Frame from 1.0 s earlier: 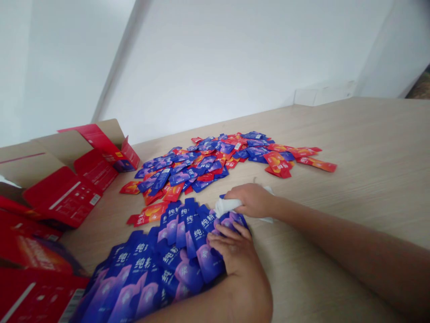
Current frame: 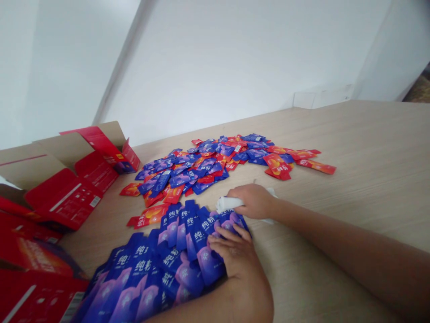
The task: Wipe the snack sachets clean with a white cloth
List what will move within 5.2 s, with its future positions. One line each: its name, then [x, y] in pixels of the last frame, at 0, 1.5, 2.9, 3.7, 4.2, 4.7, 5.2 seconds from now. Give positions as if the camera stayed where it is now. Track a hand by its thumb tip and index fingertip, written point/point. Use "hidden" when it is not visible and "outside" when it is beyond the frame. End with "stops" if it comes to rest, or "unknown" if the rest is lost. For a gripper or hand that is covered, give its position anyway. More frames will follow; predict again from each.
white cloth: [229, 204] [229, 202] [232, 203] [228, 215] stops

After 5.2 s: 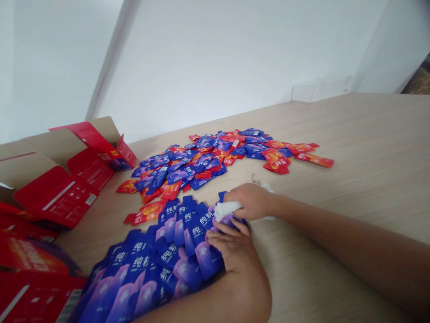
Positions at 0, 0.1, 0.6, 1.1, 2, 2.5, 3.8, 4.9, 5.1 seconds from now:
white cloth: [226, 209] [226, 207] [225, 210] [225, 212] [226, 208] [226, 208] [228, 199] [227, 202] [226, 203]

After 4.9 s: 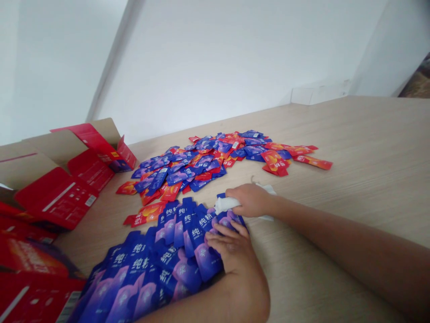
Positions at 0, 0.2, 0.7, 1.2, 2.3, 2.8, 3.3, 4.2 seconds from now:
white cloth: [226, 204] [225, 205] [223, 209] [222, 210] [221, 218] [224, 206] [226, 201] [228, 201]
right hand: [234, 211]/[229, 200] [232, 212]/[227, 202] [232, 212]/[226, 205] [231, 213]/[224, 205] [231, 218]/[225, 210] [232, 212]/[229, 204] [234, 208]/[230, 201] [235, 205]/[230, 199]

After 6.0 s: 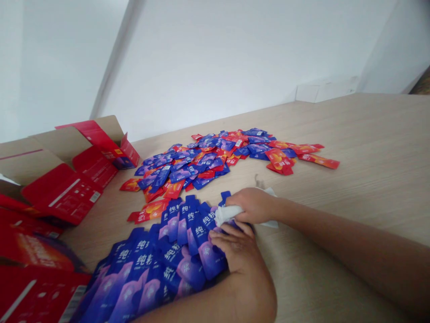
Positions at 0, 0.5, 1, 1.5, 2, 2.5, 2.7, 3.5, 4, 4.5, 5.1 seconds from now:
white cloth: [227, 214] [229, 209] [228, 212] [225, 218] [223, 218] [226, 213] [229, 204] [228, 202] [230, 203] [228, 201] [229, 207]
right hand: [237, 216]/[231, 210] [236, 209]/[233, 206] [237, 215]/[233, 211] [235, 215]/[227, 211] [233, 216]/[226, 211] [235, 213]/[228, 208] [237, 208]/[231, 202] [237, 208]/[231, 201] [238, 208]/[232, 201] [237, 207]/[231, 200] [236, 211]/[231, 206]

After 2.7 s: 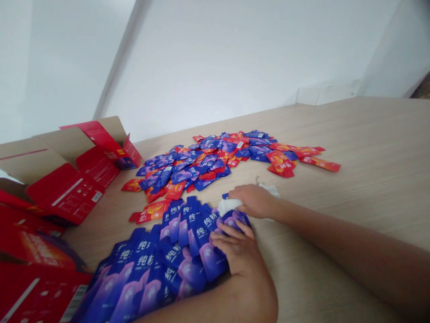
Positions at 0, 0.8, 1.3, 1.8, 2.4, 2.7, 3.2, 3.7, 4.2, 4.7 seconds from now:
white cloth: [230, 205] [230, 203] [231, 205] [229, 203] [230, 208] [234, 199] [231, 202] [230, 205] [229, 210] [228, 215]

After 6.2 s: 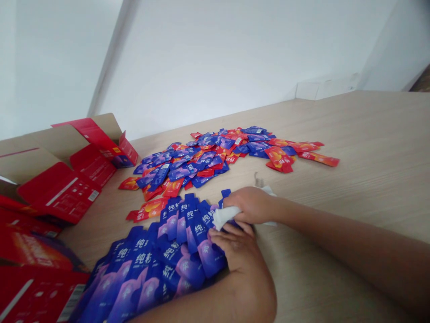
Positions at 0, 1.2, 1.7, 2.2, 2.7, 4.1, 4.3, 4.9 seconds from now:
white cloth: [226, 215] [229, 199] [229, 201] [228, 205] [228, 203] [225, 211] [228, 203] [229, 200]
right hand: [234, 214]/[228, 209] [237, 204]/[232, 199] [237, 205]/[231, 198] [239, 210]/[231, 203] [238, 207]/[231, 200] [235, 210]/[228, 204] [238, 206]/[230, 200] [238, 205]/[231, 197]

